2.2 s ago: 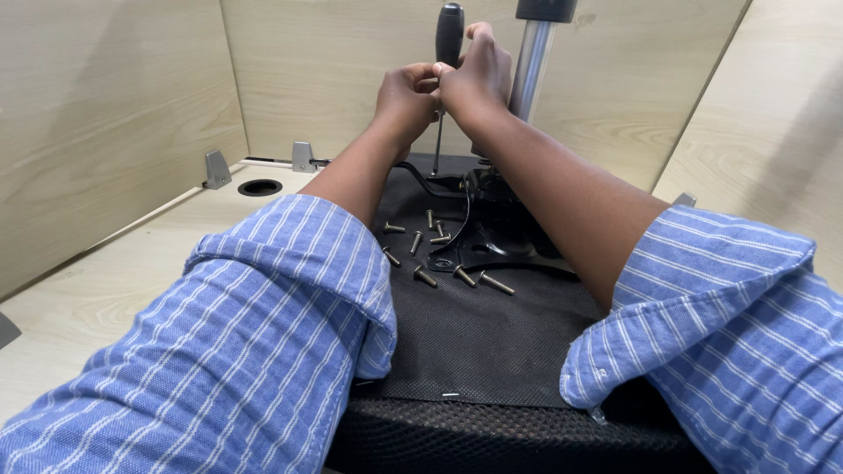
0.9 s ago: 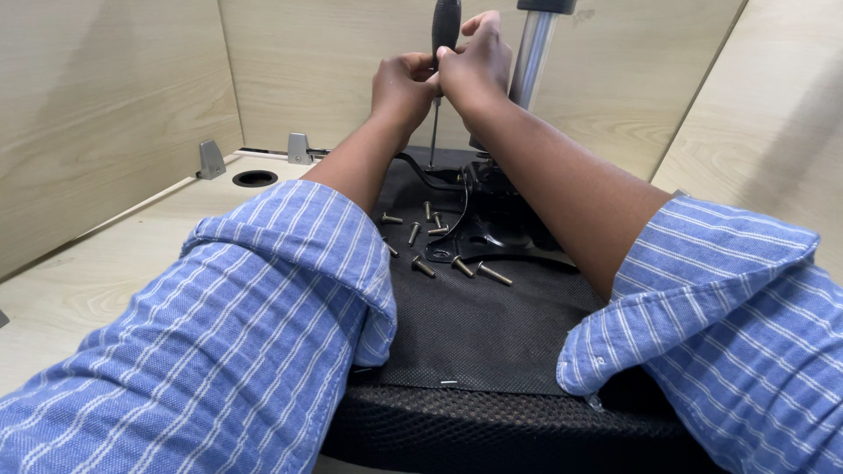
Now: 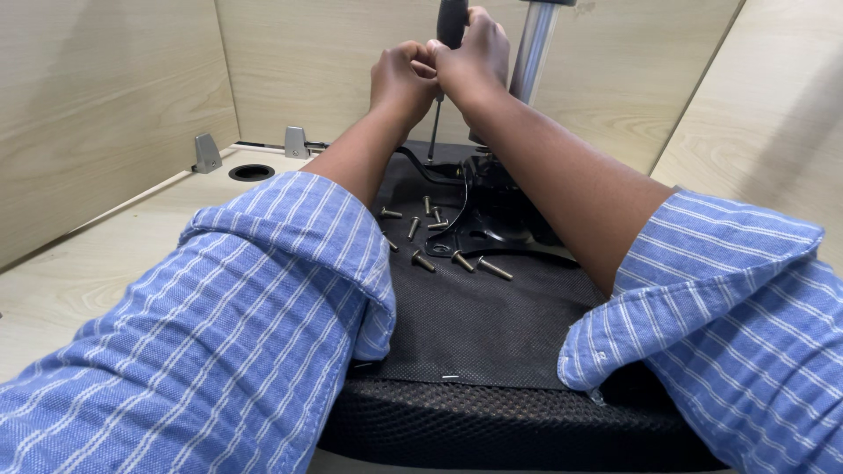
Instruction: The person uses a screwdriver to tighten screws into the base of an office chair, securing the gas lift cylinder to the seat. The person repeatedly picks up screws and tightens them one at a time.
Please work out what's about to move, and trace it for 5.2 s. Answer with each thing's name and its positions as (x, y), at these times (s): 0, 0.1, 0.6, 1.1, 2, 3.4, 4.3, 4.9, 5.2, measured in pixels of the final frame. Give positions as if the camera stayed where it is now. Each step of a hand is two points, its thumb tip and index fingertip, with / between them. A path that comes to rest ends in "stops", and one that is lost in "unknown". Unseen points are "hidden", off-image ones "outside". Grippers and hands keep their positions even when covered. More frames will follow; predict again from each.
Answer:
left hand: (445, 77)/(438, 70) (449, 73)/(438, 70) (446, 70)/(444, 72) (445, 68)/(446, 73) (445, 67)/(442, 81) (446, 61)/(455, 73) (445, 65)/(442, 60) stops

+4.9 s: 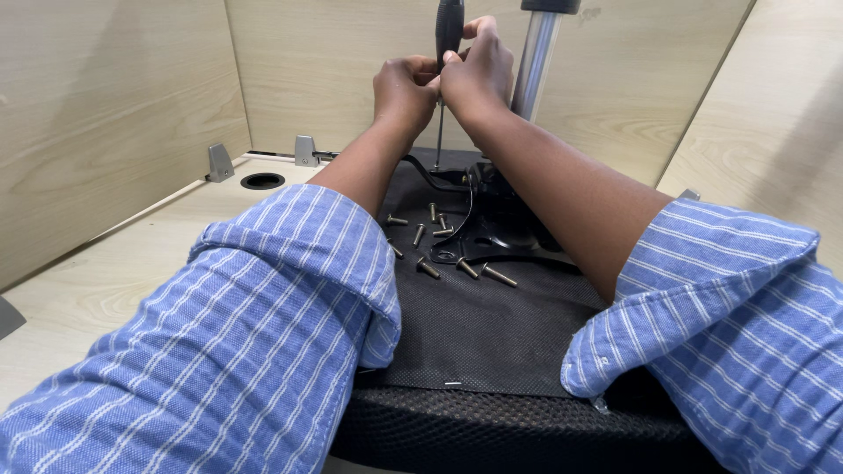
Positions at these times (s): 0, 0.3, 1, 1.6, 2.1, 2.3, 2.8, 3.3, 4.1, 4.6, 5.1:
left hand: (446, 76)/(444, 71) (445, 76)/(445, 70) (446, 75)/(446, 66) (446, 75)/(448, 66) (447, 75)/(449, 51) (443, 75)/(443, 59) (448, 86)/(448, 65) (451, 83)/(454, 66) (450, 82)/(441, 72) stops
right hand: (453, 54)/(467, 34) (453, 53)/(468, 33) (453, 55)/(467, 37) (444, 58)/(464, 39) (457, 59)/(471, 35) (433, 57)/(466, 44) (456, 59)/(463, 40) (452, 42)/(482, 18) (440, 40)/(472, 19) (443, 44)/(472, 17) (434, 46)/(464, 22)

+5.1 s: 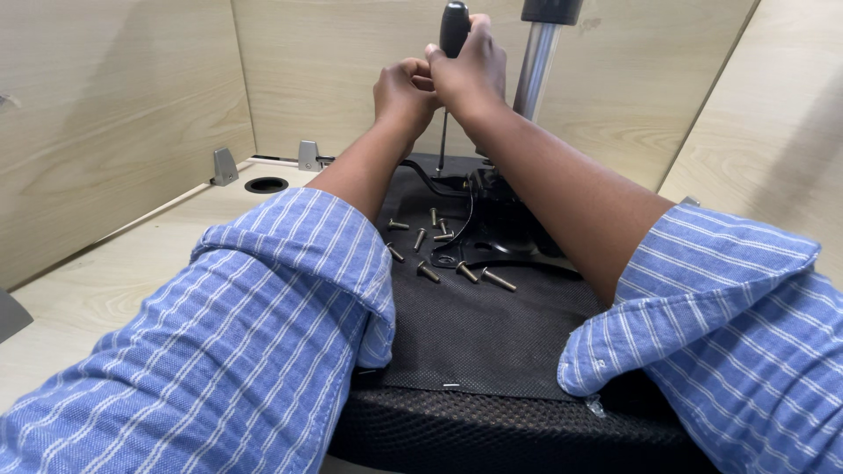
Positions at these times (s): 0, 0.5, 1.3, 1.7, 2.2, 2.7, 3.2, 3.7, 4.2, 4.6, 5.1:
right hand: (436, 52)/(466, 29) (440, 49)/(465, 35) (446, 45)/(475, 24) (436, 45)/(468, 20) (438, 52)/(462, 32) (453, 53)/(475, 20) (440, 49)/(469, 22) (438, 45)/(470, 21) (422, 42)/(452, 7) (441, 39)/(476, 8) (437, 35)/(464, 21)

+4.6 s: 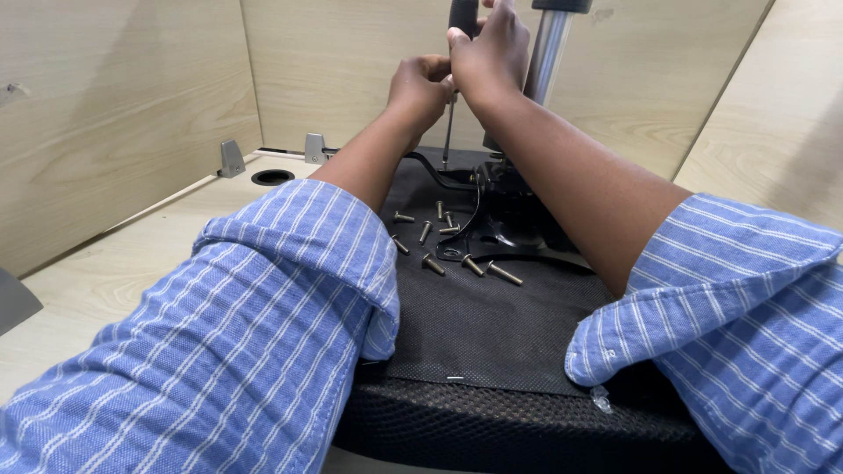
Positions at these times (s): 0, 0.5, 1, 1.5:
right hand: (455, 30)/outside (451, 26)/(478, 12) (450, 25)/(487, 4) (450, 27)/(485, 8)

